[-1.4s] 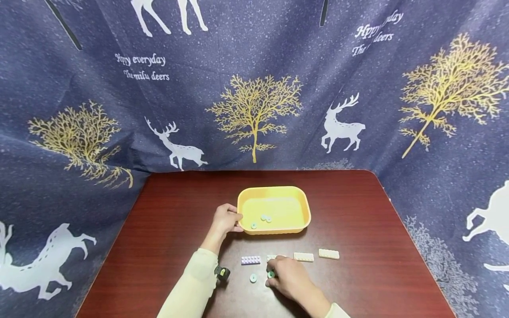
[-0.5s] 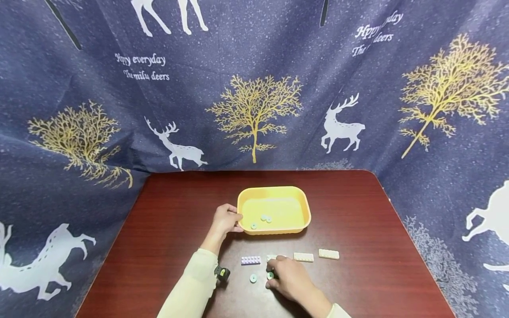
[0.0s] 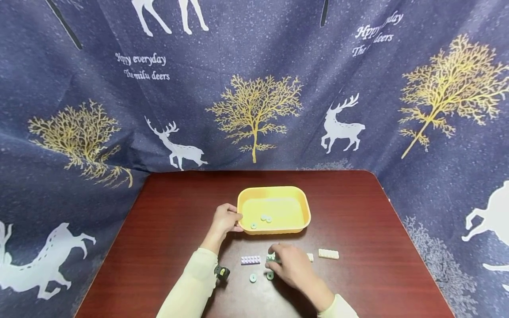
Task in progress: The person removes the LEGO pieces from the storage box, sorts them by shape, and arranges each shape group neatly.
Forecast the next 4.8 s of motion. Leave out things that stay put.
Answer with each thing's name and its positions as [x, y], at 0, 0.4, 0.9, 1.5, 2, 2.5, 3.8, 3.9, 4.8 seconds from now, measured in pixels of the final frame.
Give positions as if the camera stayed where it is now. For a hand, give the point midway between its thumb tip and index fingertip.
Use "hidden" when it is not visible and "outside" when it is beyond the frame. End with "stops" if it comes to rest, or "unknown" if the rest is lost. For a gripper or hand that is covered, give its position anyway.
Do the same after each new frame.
small green round LEGO piece: [268, 219] [268, 219] [268, 219] [268, 219] [268, 219] [268, 219] [270, 216] [270, 215] [276, 211]
right hand: [267, 261] [268, 242] [269, 229] [266, 220] [265, 219] [264, 221] [271, 220] [272, 219] [272, 212]

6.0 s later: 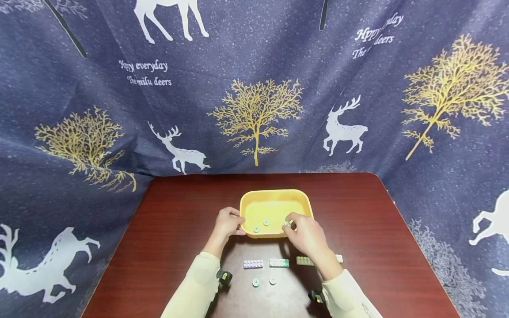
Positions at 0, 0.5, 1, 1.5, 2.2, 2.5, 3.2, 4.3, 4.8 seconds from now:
small green round LEGO piece: [286, 224] [293, 233] [295, 244] [294, 254] [290, 264] [290, 268] [290, 273] stops
right hand: [284, 225] [290, 235] [292, 245] [291, 256] [288, 269] [288, 272] [288, 278] [288, 280] [289, 270]

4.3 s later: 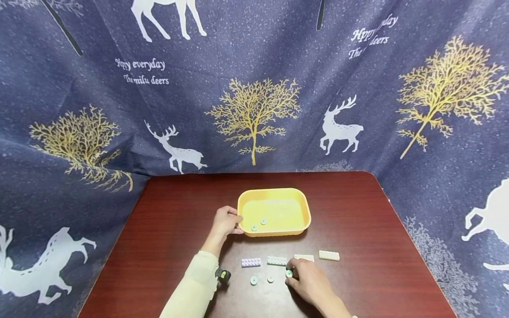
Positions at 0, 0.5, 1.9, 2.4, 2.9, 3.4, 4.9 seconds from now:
right hand: [286, 278] [287, 268] [273, 228] [268, 222] [265, 220] [263, 221] [263, 225]

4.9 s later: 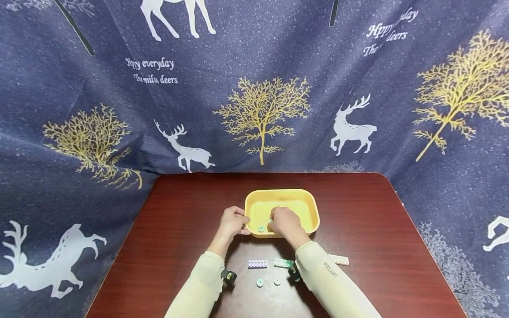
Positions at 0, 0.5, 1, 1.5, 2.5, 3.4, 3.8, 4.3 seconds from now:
small green round LEGO piece: [271, 221] [274, 218] [279, 215] [287, 215] [307, 231] [312, 256] [315, 268] [316, 275]
right hand: [271, 227] [275, 223] [275, 216] [283, 216] [303, 232] [309, 257] [311, 271] [313, 279]

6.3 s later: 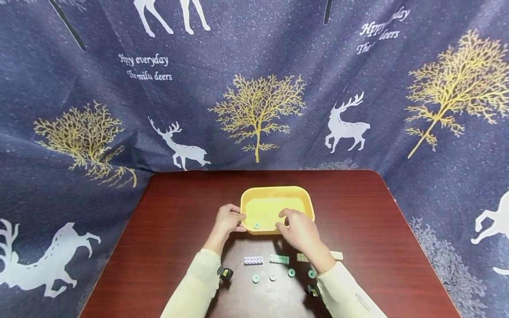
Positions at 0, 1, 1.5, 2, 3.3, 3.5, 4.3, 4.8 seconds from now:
small green round LEGO piece: [257, 226] [257, 226] hidden hidden hidden [272, 210] [289, 213] [300, 220]
right hand: [277, 221] [256, 217] [254, 219] [254, 226] [266, 212] [269, 212] [285, 214] [297, 222]

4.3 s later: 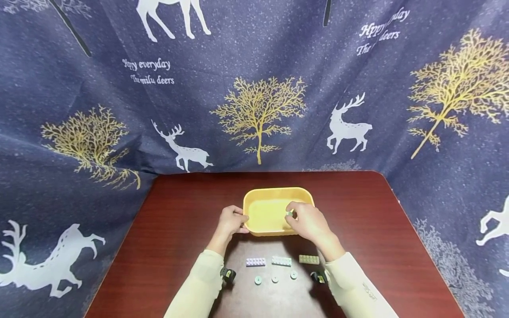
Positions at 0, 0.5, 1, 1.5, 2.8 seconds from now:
small green round LEGO piece: [290, 214] [302, 221] [315, 231] [323, 243] [331, 268]
right hand: [287, 215] [298, 223] [313, 231] [321, 244] [329, 271]

